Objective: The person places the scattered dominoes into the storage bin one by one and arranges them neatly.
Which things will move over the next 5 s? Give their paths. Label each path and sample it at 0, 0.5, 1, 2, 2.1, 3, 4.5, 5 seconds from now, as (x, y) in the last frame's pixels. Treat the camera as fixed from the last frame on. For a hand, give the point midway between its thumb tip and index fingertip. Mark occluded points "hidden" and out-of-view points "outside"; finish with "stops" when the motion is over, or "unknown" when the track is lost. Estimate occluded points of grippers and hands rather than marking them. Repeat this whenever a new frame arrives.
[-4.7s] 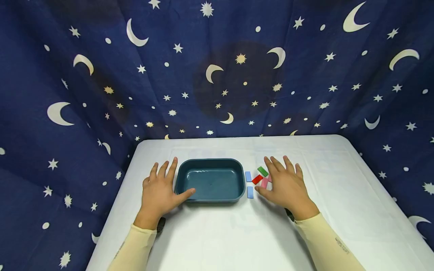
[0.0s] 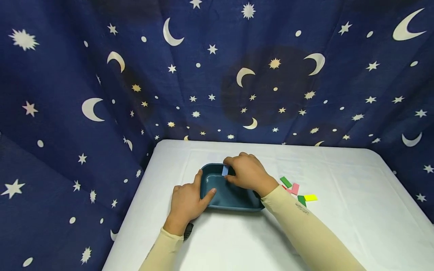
light blue domino: (225, 171) (212, 179) (210, 182) stops
right hand: (232, 172) (218, 180) (216, 182) (226, 177) (234, 175) (284, 188) (283, 204) (284, 204)

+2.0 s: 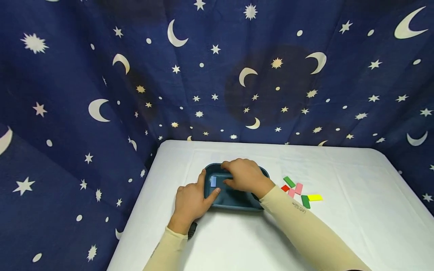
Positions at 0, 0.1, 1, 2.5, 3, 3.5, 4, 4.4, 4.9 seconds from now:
right hand: (229, 176) (237, 174) (287, 186) (286, 202) stops

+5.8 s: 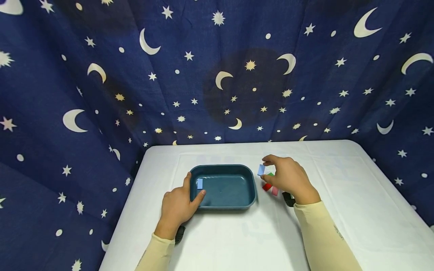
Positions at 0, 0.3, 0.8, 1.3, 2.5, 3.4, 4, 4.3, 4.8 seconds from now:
light blue domino: (261, 170) (246, 162) (219, 167) (207, 176) (205, 185) stops
right hand: (270, 169) (253, 162) (226, 166) (213, 176) (213, 184) (210, 185) (211, 183) (214, 176) (233, 172)

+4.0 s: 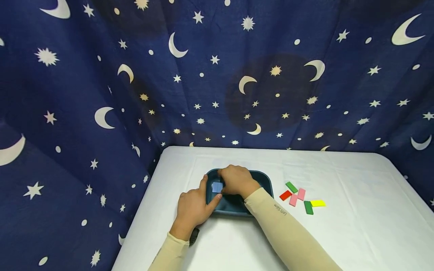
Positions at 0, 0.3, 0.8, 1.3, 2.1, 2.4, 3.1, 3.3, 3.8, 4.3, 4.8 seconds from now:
right hand: (228, 187) (232, 180) (253, 178) (288, 183) (294, 193) stops

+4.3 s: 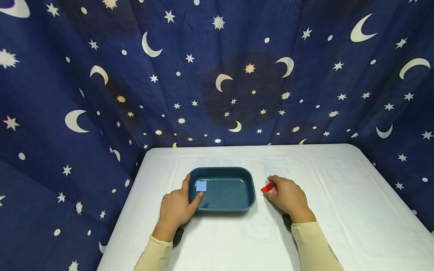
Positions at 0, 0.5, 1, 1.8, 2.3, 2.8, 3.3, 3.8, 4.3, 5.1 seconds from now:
red domino: (267, 187) (267, 188) (267, 188) (268, 188) (268, 189) (268, 189) (269, 188) (269, 187) (265, 184) (255, 169)
right hand: (274, 187) (273, 188) (274, 187) (274, 188) (275, 188) (276, 188) (276, 187) (276, 186) (272, 183) (260, 167)

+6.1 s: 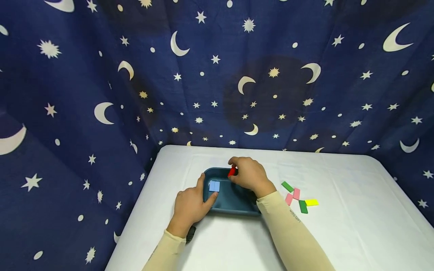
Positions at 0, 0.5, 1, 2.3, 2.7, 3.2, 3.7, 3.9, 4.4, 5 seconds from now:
red domino: (232, 172) (224, 182) (226, 185) stops
right hand: (237, 171) (229, 183) (231, 186) (227, 187) (227, 187) (241, 179) (271, 182) (282, 185) (300, 190) (299, 196)

